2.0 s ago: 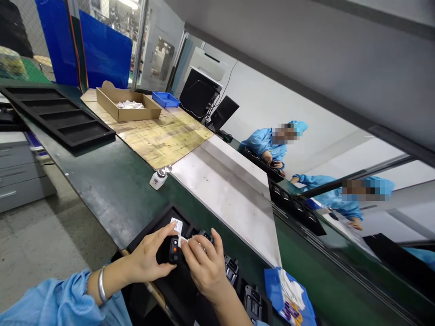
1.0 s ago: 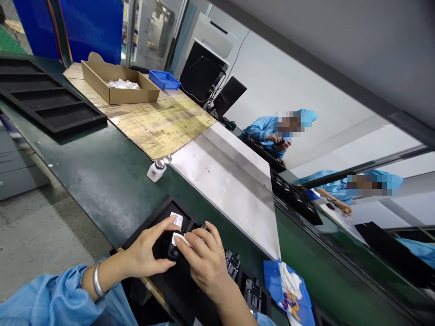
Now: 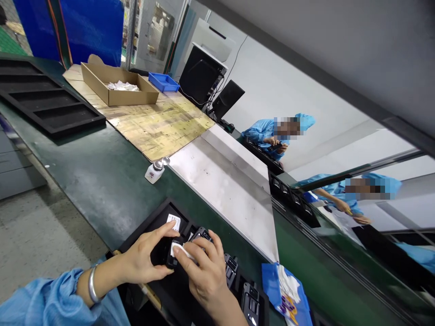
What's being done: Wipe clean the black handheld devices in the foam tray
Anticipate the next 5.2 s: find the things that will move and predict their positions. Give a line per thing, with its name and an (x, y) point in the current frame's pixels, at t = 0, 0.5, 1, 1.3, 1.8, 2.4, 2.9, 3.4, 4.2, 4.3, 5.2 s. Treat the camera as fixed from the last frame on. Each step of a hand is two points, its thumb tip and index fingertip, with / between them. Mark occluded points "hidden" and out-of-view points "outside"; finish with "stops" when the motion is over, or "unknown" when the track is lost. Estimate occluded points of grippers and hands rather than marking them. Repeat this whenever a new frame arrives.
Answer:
black handheld radio: (169, 253) (169, 254) (169, 249) (174, 255) (173, 253) (174, 255) (176, 251) (179, 239) (183, 225) stops
black handheld radio: (200, 235) (200, 235) (200, 235) (200, 235) (200, 235) (200, 235) (200, 235) (200, 235) (203, 277) (199, 282) (195, 284)
small white wiping cloth: (176, 248) (183, 246) (180, 241) (191, 236) (192, 251) (192, 246) (202, 247) (229, 292) (234, 300) (231, 298) (213, 284)
left hand: (167, 264)/(173, 221) (166, 265)/(171, 221) (169, 263)/(174, 221) (171, 267)/(178, 225) (171, 266)/(176, 224) (172, 267)/(178, 228) (174, 262)/(180, 225) (196, 220)/(199, 197) (201, 290)/(217, 252) (197, 295)/(211, 258) (195, 296)/(208, 257)
right hand: (193, 254)/(178, 247) (194, 252)/(180, 243) (194, 256)/(180, 246) (204, 248)/(190, 239) (203, 259)/(191, 251) (202, 255)/(191, 245) (214, 256)/(202, 247) (234, 310)/(232, 293) (241, 318)/(239, 303) (238, 314)/(233, 301) (225, 292)/(212, 284)

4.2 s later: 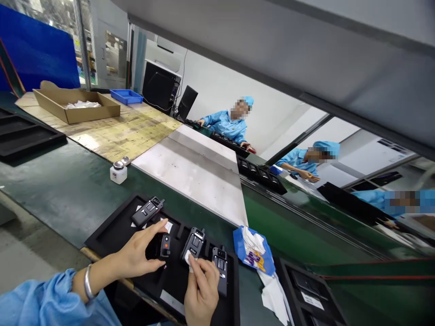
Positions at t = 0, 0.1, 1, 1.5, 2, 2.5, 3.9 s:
black handheld radio: (161, 245) (155, 248) (147, 247) (147, 245) (145, 244) (144, 240) (150, 239)
small white wiping cloth: (188, 257) (182, 254) (163, 245) (174, 244) (161, 248) (159, 242) (183, 235)
left hand: (160, 256)/(165, 219) (154, 260)/(157, 223) (152, 260)/(156, 224) (153, 263)/(155, 224) (153, 263)/(157, 224) (153, 261)/(158, 222) (155, 262)/(162, 226)
right hand: (195, 269)/(191, 257) (190, 265)/(182, 254) (174, 249)/(161, 243) (184, 248)/(172, 244) (172, 250)/(160, 248) (172, 245)/(159, 244) (191, 240)/(179, 234)

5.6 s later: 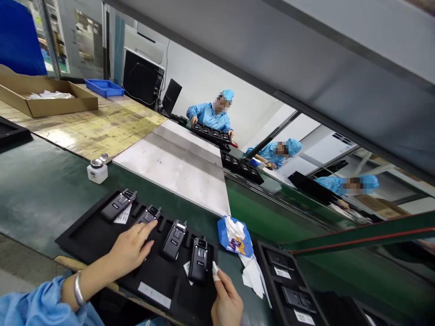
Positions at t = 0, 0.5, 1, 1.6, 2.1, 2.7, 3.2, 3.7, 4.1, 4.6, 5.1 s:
black handheld radio: (174, 240) (179, 229) (162, 246) (161, 250) (164, 254) (164, 256) (162, 252) stops
small white wiping cloth: (215, 270) (202, 267) (200, 268) (190, 252) (172, 241) (188, 241) (185, 249) (168, 243) (173, 244) (166, 246) (167, 244)
left hand: (149, 237)/(156, 221) (180, 235)/(180, 209) (164, 255)/(166, 226) (163, 260)/(169, 232) (161, 264)/(170, 237) (161, 264)/(171, 239) (159, 262)/(170, 235) stops
right hand: (215, 276)/(215, 270) (203, 274)/(202, 267) (201, 274)/(201, 265) (196, 261)/(188, 254) (184, 243)/(169, 243) (196, 244)/(185, 240) (193, 252)/(182, 248) (179, 245)/(167, 244) (185, 245)/(173, 245) (180, 246)/(167, 247) (179, 244)/(167, 245)

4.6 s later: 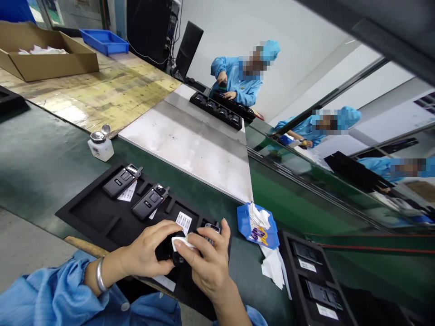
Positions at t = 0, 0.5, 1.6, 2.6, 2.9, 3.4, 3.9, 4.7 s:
black handheld radio: (171, 249) (172, 248) (173, 247) (189, 210) (199, 222) (187, 219) stops
black handheld radio: (211, 230) (211, 230) (211, 230) (211, 230) (211, 230) (233, 274) outside outside
small white wiping cloth: (179, 243) (180, 241) (219, 253) (235, 265) (234, 270) (235, 272) (257, 292) (228, 300)
left hand: (169, 255)/(183, 229) (169, 255)/(182, 229) (171, 255)/(183, 230) (193, 218)/(190, 194) (206, 213)/(204, 191) (224, 238)/(224, 208) (214, 305)/(243, 269) (206, 313)/(231, 281)
right hand: (197, 244)/(180, 245) (195, 241)/(180, 242) (226, 262)/(219, 253) (237, 274)/(239, 262) (237, 279)/(240, 267) (238, 282)/(239, 269) (257, 303)/(258, 291) (243, 310)/(228, 305)

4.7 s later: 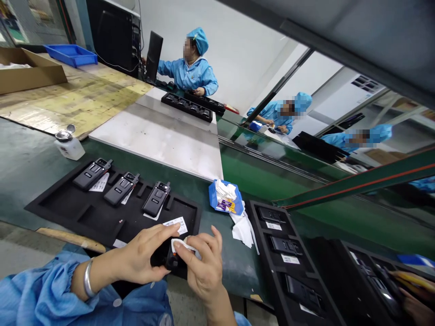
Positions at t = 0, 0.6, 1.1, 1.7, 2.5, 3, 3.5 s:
small white wiping cloth: (178, 244) (176, 249) (174, 240) (174, 237) (190, 236) (190, 240) (172, 243)
right hand: (191, 250)/(176, 246) (190, 248)/(174, 244) (186, 246)/(169, 243) (186, 244)/(170, 241) (201, 240)/(187, 235) (201, 248)/(191, 240) (184, 250)/(169, 245)

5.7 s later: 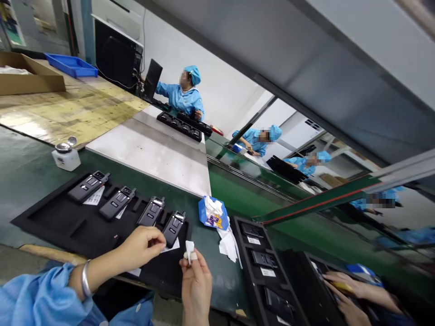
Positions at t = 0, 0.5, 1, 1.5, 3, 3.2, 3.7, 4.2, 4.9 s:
small white wiping cloth: (190, 250) (134, 251) (92, 191) (62, 149) (92, 175) (99, 178) (99, 170) (102, 179) (108, 173)
left hand: (163, 242)/(164, 247) (129, 263)/(137, 257) (53, 215)/(65, 211) (62, 215)/(71, 205) (65, 217)/(78, 197) (66, 215)/(79, 197) (66, 214)/(78, 195) (68, 215)/(80, 197) (69, 216)/(80, 197)
right hand: (193, 253)/(190, 248) (137, 262)/(138, 255) unknown

